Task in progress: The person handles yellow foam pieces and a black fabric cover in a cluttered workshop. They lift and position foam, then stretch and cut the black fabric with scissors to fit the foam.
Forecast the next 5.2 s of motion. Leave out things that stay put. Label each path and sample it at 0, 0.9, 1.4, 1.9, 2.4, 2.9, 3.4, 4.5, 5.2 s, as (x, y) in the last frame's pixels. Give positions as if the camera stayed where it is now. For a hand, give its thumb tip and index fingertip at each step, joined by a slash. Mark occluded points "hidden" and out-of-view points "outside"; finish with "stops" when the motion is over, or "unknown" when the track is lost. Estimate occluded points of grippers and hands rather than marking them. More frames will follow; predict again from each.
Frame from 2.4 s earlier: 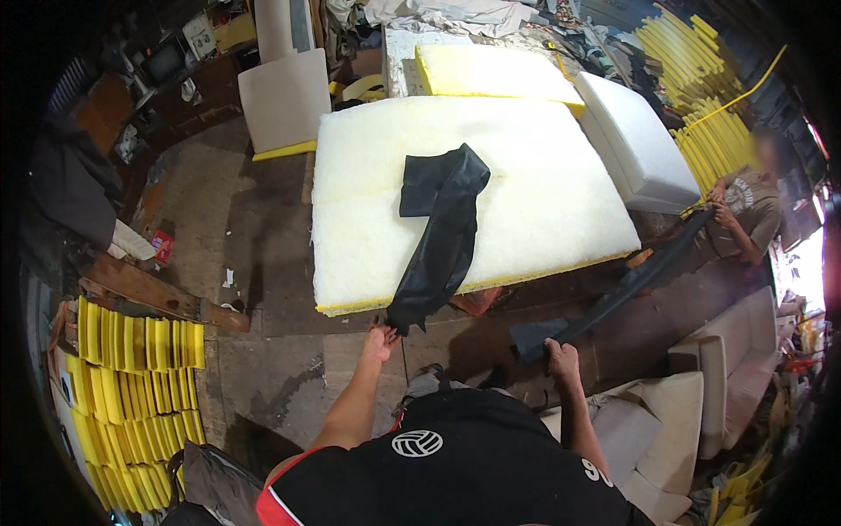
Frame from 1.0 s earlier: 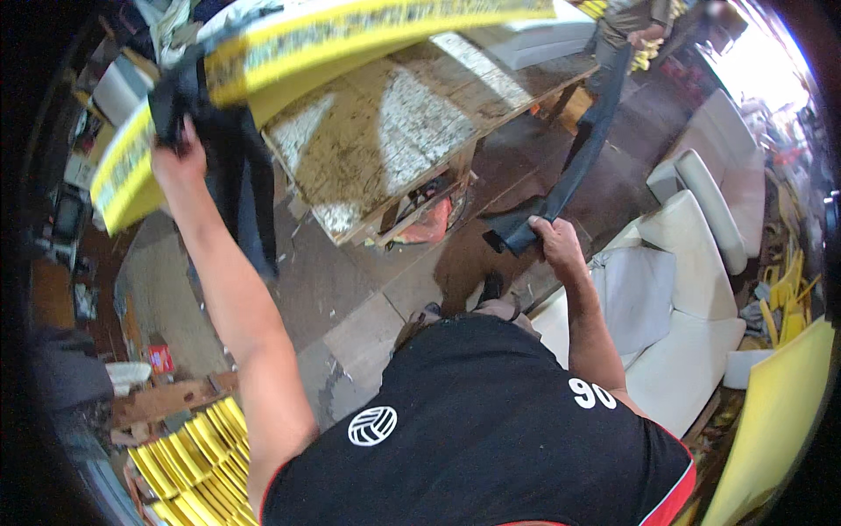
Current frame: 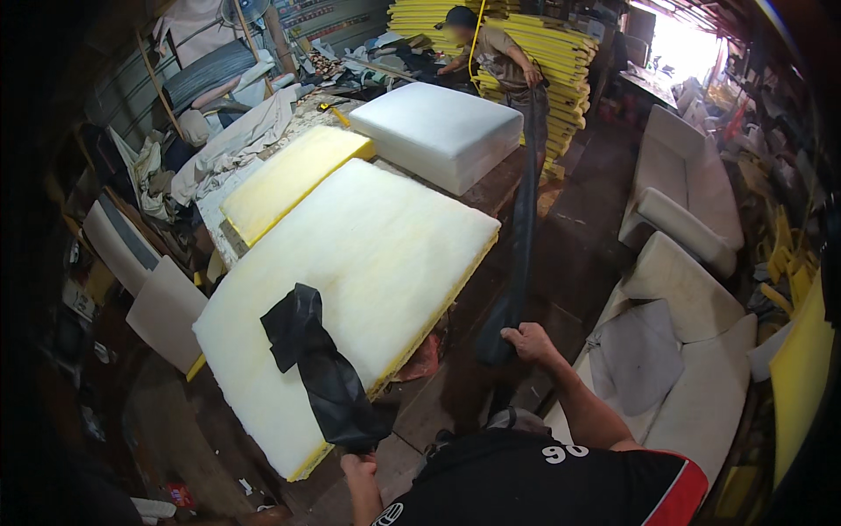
crumpled black fabric piece: (322, 368) (256, 339) stops
long black fabric strip: (524, 224) (521, 212) (522, 226) (504, 245) (481, 258) (488, 260) (478, 269) (438, 234) (466, 244)
black scissors: hidden hidden hidden (513, 108) (513, 108) (536, 126) (516, 375) (493, 461) (470, 308)
left hand: (339, 441)/(349, 433) (480, 375)/(471, 334) (469, 374)/(463, 324) (446, 347)/(449, 329) (417, 360)/(419, 352) (418, 361)/(422, 351) (434, 344)/(439, 336) (377, 266)/(385, 269) (398, 281)/(398, 283)
right hand: (503, 331)/(517, 343) (485, 334)/(498, 345) (467, 327)/(482, 342) (457, 324)/(475, 344) (524, 145)/(512, 130) (535, 135)/(540, 128) (520, 396)/(525, 406) (505, 485)/(506, 465) (440, 304)/(445, 302)

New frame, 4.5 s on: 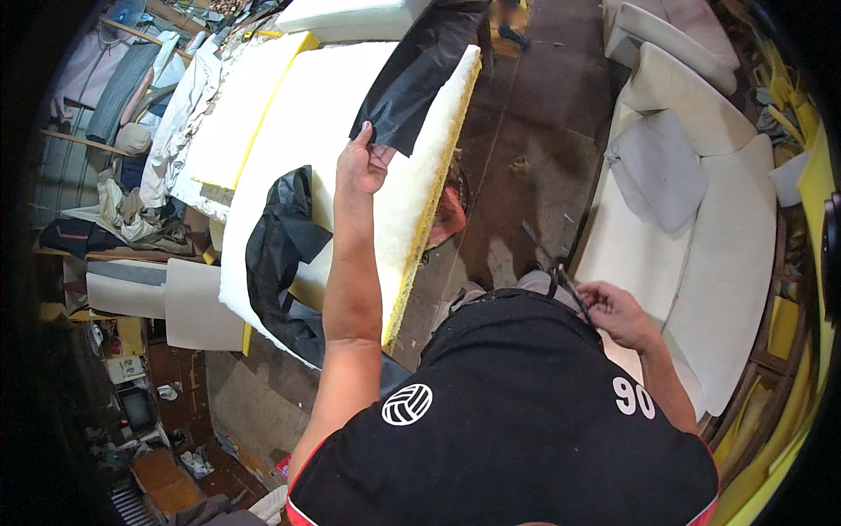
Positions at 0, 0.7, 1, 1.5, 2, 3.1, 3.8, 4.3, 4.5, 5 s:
long black fabric strip: (420, 66) (455, 61) (451, 76) (471, 79) (506, 80) (524, 94) (528, 91) (529, 67) (523, 65) (516, 55)
black scissors: (568, 287) (486, 119) (486, 129) (498, 134) (535, 221) (526, 232) (533, 200) (532, 147) (528, 126) (523, 73)
left hand: (367, 122)/(377, 123) (396, 123)/(397, 126) (403, 122)/(404, 124) (418, 126)/(424, 130) (492, 161)/(491, 140) (526, 174)/(527, 152) (529, 194)/(530, 168) (528, 203)/(531, 180) (518, 204)/(522, 186) (500, 216)/(503, 200)
right hand: (585, 314)/(578, 291) (450, 128)/(455, 127) (456, 139)/(466, 133) (473, 143)/(482, 138) (539, 243)/(525, 260) (522, 238)/(522, 257) (531, 201)/(533, 225) (529, 149)/(533, 174) (524, 127)/(529, 152) (509, 73)/(518, 96)

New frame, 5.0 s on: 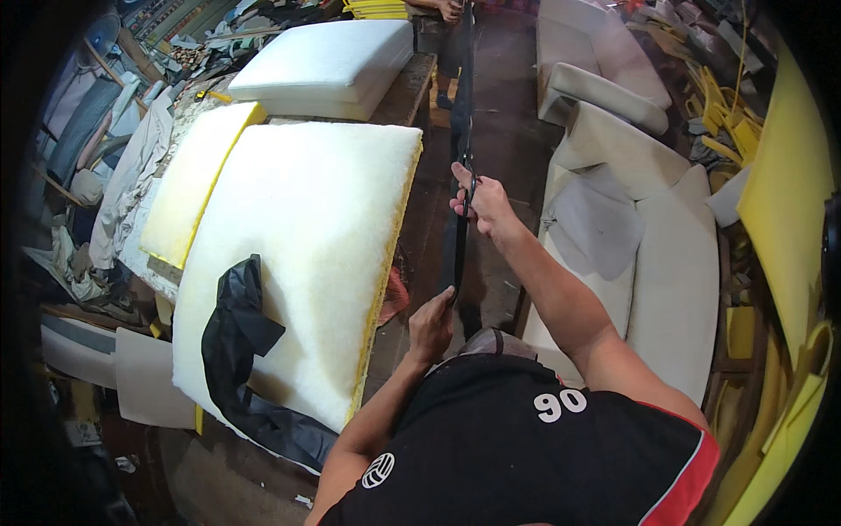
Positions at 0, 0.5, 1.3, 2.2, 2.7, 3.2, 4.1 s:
long black fabric strip: (461, 145) (461, 181) (447, 167) (420, 170) (417, 167) (417, 160) (406, 159)
black scissors: (470, 171) (467, 129) (458, 86) (446, 43) (447, 26) (450, 15) outside
left hand: (450, 306)/(451, 291) (446, 315)/(448, 300) (433, 321)/(434, 308) (382, 325)/(386, 327) (371, 334)/(371, 340) (364, 338)/(370, 347) (333, 361)/(338, 365)
right hand: (455, 165)/(463, 187) (453, 123)/(459, 143) (443, 78)/(447, 95) (433, 37)/(434, 50) (436, 21)/(438, 33) (438, 12)/(441, 22) outside/(451, 3)

